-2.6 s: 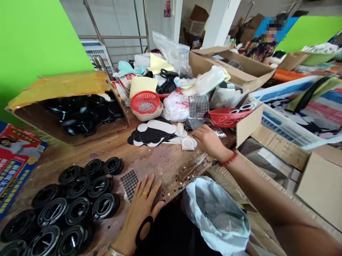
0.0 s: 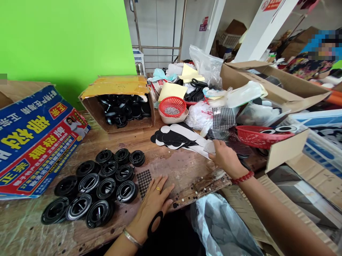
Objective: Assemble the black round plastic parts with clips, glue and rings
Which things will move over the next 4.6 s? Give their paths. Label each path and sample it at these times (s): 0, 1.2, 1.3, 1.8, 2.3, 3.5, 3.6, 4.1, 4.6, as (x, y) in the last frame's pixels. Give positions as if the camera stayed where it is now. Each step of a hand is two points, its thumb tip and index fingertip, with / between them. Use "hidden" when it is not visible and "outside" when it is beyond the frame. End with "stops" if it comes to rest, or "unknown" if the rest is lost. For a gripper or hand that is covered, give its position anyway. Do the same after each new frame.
small stack of white paper squares with rings: (211, 148) (188, 159) (189, 157) (191, 160) stops
thin silver ring: hidden hidden hidden (184, 162) (118, 195) (127, 190) stops
white paper square: hidden hidden hidden hidden (173, 172) (196, 159) (204, 158) (204, 162) (236, 189)
left hand: (166, 198)/(174, 186) (129, 206)/(133, 198) (115, 207)/(119, 199) (104, 210)/(108, 203) (107, 213)/(112, 196) (126, 197)/(127, 179) (126, 197)/(127, 179) (126, 196)/(131, 181) (126, 196)/(131, 180)
right hand: (210, 152)/(213, 144) (190, 159)/(190, 161) (190, 160)/(191, 161) (184, 159)/(186, 162) (124, 199)/(120, 202) (197, 161)/(198, 155) (204, 161)/(205, 156) (203, 163)/(203, 159) (236, 190)/(234, 182)

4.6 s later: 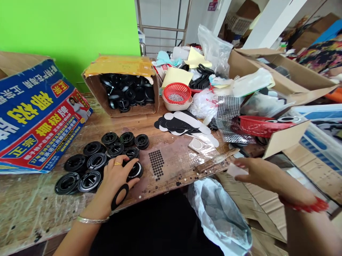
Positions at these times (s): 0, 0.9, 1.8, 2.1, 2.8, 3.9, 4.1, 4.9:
black round plastic part: (135, 171) (143, 179) stops
thin silver ring: (134, 169) (143, 178) stops
thin silver ring: (196, 144) (193, 145) (140, 139) stops
thin silver ring: hidden hidden hidden hidden hidden (192, 144) (190, 140) (129, 153)
left hand: (132, 174)/(137, 160) (133, 175)/(132, 160) (139, 153)/(136, 144) (139, 154)/(137, 144) (145, 157)/(144, 143) (116, 170)/(119, 161) (118, 171)/(120, 161) (121, 167)/(123, 158)
right hand: (234, 173)/(233, 166) (198, 148)/(201, 150) (146, 142)/(144, 146) (149, 142)/(144, 144) (194, 149)/(194, 143) (196, 148)/(198, 149) (191, 138)/(191, 139) (135, 156)/(132, 158)

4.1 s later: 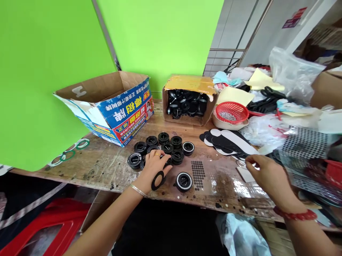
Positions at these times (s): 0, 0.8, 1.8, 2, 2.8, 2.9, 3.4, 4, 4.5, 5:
small stack of white paper squares with rings: (245, 174) (245, 174) (245, 174) (245, 174) (245, 174) (245, 174) (245, 174) (245, 174) (230, 165) hidden
thin silver ring: (243, 164) (178, 154) stops
thin silver ring: hidden hidden hidden (248, 173) (244, 172) (240, 165) (163, 159) stops
white paper square: (245, 173) (245, 173) (251, 171) (291, 210) hidden hidden hidden hidden hidden hidden
left hand: (168, 165)/(171, 158) (170, 163)/(172, 156) (189, 174)/(191, 172) (197, 178)/(200, 175) (164, 168)/(166, 165) (160, 167)/(162, 163) (155, 166)/(158, 158) (158, 170)/(160, 162) (166, 171)/(168, 162) (184, 187)/(185, 171)
right hand: (244, 162)/(244, 163) (184, 159)/(180, 159) (248, 175)/(253, 173) (280, 211)/(284, 207) (246, 173)/(248, 178) (244, 166)/(244, 169) (167, 163)/(165, 166) (171, 166)/(166, 165) (227, 167)/(233, 164) (294, 235)/(293, 228)

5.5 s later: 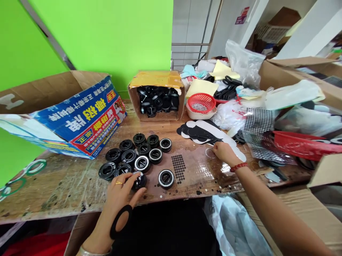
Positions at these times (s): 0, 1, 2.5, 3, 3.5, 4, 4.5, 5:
thin silver ring: (211, 153) (135, 180) hidden hidden hidden (136, 179) stops
thick stack of white paper squares with rings: hidden hidden outside outside outside (235, 153) (217, 135) (208, 129)
left hand: (140, 186)/(139, 173) (129, 196)/(130, 182) unknown
right hand: (215, 148)/(214, 151) (139, 177)/(134, 179) outside (341, 220)/outside outside (245, 150)/(237, 146) (223, 136)/(215, 136) (238, 151)/(234, 153)

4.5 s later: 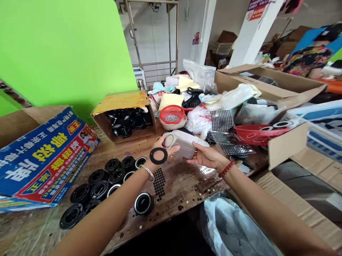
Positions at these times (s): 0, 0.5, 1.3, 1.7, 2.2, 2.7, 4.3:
thick stack of white paper squares with rings: (184, 144) (176, 140) (173, 146) (186, 145) (189, 151) (191, 148) (186, 149)
left hand: (180, 146)/(174, 137) (178, 139)/(173, 130) (175, 146)/(172, 138) (189, 148)/(186, 138) (193, 151)/(188, 135) (190, 150)/(190, 139) (168, 154)/(165, 138)
right hand: (190, 143)/(185, 145) (210, 153)/(206, 156) (182, 147)/(182, 148) (195, 135)/(196, 138) (193, 143)/(192, 144) (203, 136)/(202, 136) unknown

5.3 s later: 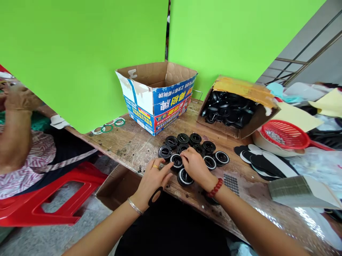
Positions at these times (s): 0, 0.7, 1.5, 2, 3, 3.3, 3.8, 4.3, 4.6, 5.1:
thin silver ring: hidden hidden hidden hidden hidden hidden hidden (324, 191) (324, 191) (291, 179)
thick stack of white paper squares with rings: (302, 193) (302, 193) (302, 193) (326, 199) (336, 203) (337, 206) (336, 202) outside (333, 201) (318, 201)
left hand: (168, 172)/(174, 163) (171, 167)/(174, 156) (277, 205)/(285, 197) (333, 207)/(327, 192) (332, 207)/(331, 190) (327, 205)/(329, 188) (319, 205)/(334, 180) (319, 206)/(330, 177) (318, 205)/(327, 179) (261, 172)/(268, 159)
right hand: (183, 156)/(179, 159) (253, 172)/(247, 169) (333, 201)/(323, 191) (338, 199)/(334, 205) outside outside outside/(326, 197) outside (326, 200)/(341, 210) (315, 186)/(304, 182)

